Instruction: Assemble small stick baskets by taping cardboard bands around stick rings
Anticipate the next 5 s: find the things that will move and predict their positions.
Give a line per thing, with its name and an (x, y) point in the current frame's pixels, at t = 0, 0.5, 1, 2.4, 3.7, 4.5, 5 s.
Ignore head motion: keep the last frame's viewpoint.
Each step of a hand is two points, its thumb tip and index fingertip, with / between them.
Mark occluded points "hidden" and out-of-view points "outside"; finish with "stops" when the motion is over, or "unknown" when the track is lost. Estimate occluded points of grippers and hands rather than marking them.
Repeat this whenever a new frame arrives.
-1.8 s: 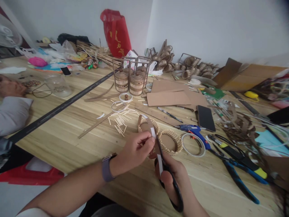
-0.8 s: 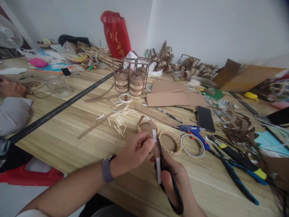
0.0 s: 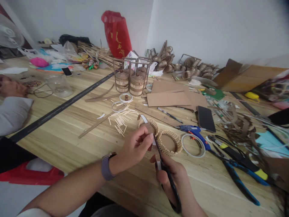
left hand: (153, 135)/(146, 143) (155, 139)/(148, 146) (157, 141)/(151, 149) (149, 131)/(144, 143) (153, 135)/(148, 148) (156, 139)/(150, 151) (148, 131)/(145, 141)
right hand: (158, 177)/(150, 166) (160, 174)/(150, 161) (160, 172)/(149, 160) (157, 175)/(151, 168) (159, 175)/(150, 167) (161, 173)/(151, 166) (154, 177)/(152, 174)

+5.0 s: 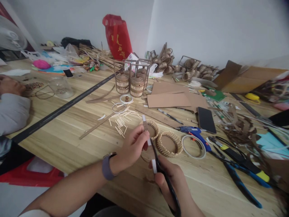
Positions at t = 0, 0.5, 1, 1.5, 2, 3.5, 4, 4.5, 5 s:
black-handled scissors: (161, 171) (162, 170) (163, 169) (165, 169) (166, 168) (165, 166) (165, 166) stops
cardboard strip with tape patches: (150, 149) (153, 148) (154, 148) (156, 148) (158, 148) (157, 148) (158, 150) (159, 151) (160, 151)
left hand: (149, 132)/(145, 142) (150, 133)/(146, 144) (152, 134)/(147, 146) (154, 136)/(149, 148) (158, 139)/(150, 151) (155, 138)/(149, 148) (157, 141)/(150, 151) (159, 143)/(152, 153) (161, 146)/(154, 155)
right hand: (154, 178)/(153, 175) (156, 179)/(151, 172) (157, 179)/(152, 171) (158, 175)/(153, 170) (161, 171)/(154, 167) (158, 171)/(153, 168) (160, 171)/(154, 168) (161, 170)/(153, 167) (163, 169)/(154, 167)

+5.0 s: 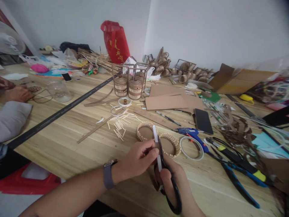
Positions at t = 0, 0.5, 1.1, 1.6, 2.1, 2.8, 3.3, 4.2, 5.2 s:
black-handled scissors: (165, 170) (162, 169) (162, 169) (182, 176) (207, 195) (223, 191) stops
cardboard strip with tape patches: (158, 154) (155, 152) (155, 154) (141, 155) (144, 166) (122, 150) (120, 160) (130, 150) (164, 158)
left hand: (159, 149)/(152, 157) (151, 137)/(146, 148) (152, 140)/(146, 149) (146, 136)/(149, 142) (153, 153)/(163, 157) (127, 118)/(121, 124) (129, 114)/(122, 124) (142, 123)/(132, 128) (158, 146)/(156, 149)
right hand: (162, 172)/(152, 170) (158, 175)/(152, 174) (156, 173)/(153, 174) (177, 179)/(167, 171) (190, 192)/(182, 174) (157, 186)/(155, 165) (144, 213)/(147, 193) outside (181, 195)/(176, 173)

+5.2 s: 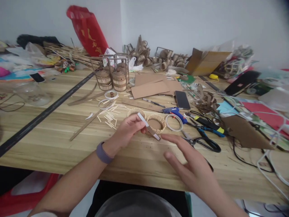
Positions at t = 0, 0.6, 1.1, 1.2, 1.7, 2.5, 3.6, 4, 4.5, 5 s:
cardboard strip with tape patches: (151, 131) (168, 139) (152, 136) (152, 134) (151, 135) (153, 133) (157, 136) stops
left hand: (146, 123)/(145, 126) (157, 135)/(152, 139) (155, 134)/(152, 139) (153, 132)/(151, 137) (150, 134)/(148, 139) (149, 135)/(150, 136) (149, 135)/(149, 137) stops
right hand: (166, 151)/(162, 139) (177, 140)/(188, 152) (152, 134)/(154, 141) (152, 132)/(155, 139) (152, 135)/(155, 142) (152, 132)/(154, 139) (153, 132)/(151, 134) (152, 132)/(151, 135) stops

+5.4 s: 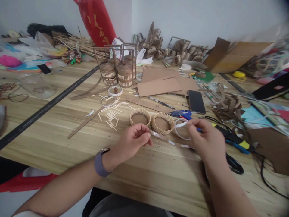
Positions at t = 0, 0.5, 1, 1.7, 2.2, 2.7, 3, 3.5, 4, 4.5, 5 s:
cardboard strip with tape patches: (166, 140) (162, 132) (159, 138) (156, 140) stops
left hand: (150, 135)/(149, 135) (147, 130)/(146, 131) (157, 141)/(155, 141) (154, 142)/(156, 142) (153, 138)/(151, 142) (155, 140)/(153, 146) stops
right hand: (188, 124)/(186, 127) (175, 131)/(170, 131) (163, 137)/(162, 144) (159, 140)/(158, 146) (161, 139)/(159, 139) (160, 138)/(158, 142) stops

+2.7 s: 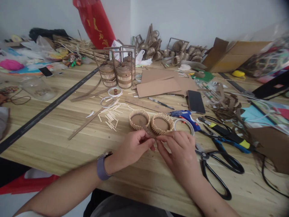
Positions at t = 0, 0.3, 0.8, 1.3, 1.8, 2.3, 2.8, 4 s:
cardboard strip with tape patches: (154, 138) (154, 138) (155, 139) (155, 139) (156, 139) (155, 139) (155, 139) (161, 131)
left hand: (154, 140)/(153, 147) (153, 141)/(153, 147) (154, 141)/(153, 146) (154, 141)/(153, 146) (155, 143)/(154, 148) (155, 142)/(154, 147) (156, 142)/(154, 147) (147, 127)/(142, 134)
right hand: (159, 139)/(157, 142) (158, 139)/(157, 142) (159, 139)/(157, 142) (158, 140)/(156, 141) (159, 140)/(158, 143) (158, 139)/(157, 143) (160, 140)/(159, 145) (189, 120)/(183, 120)

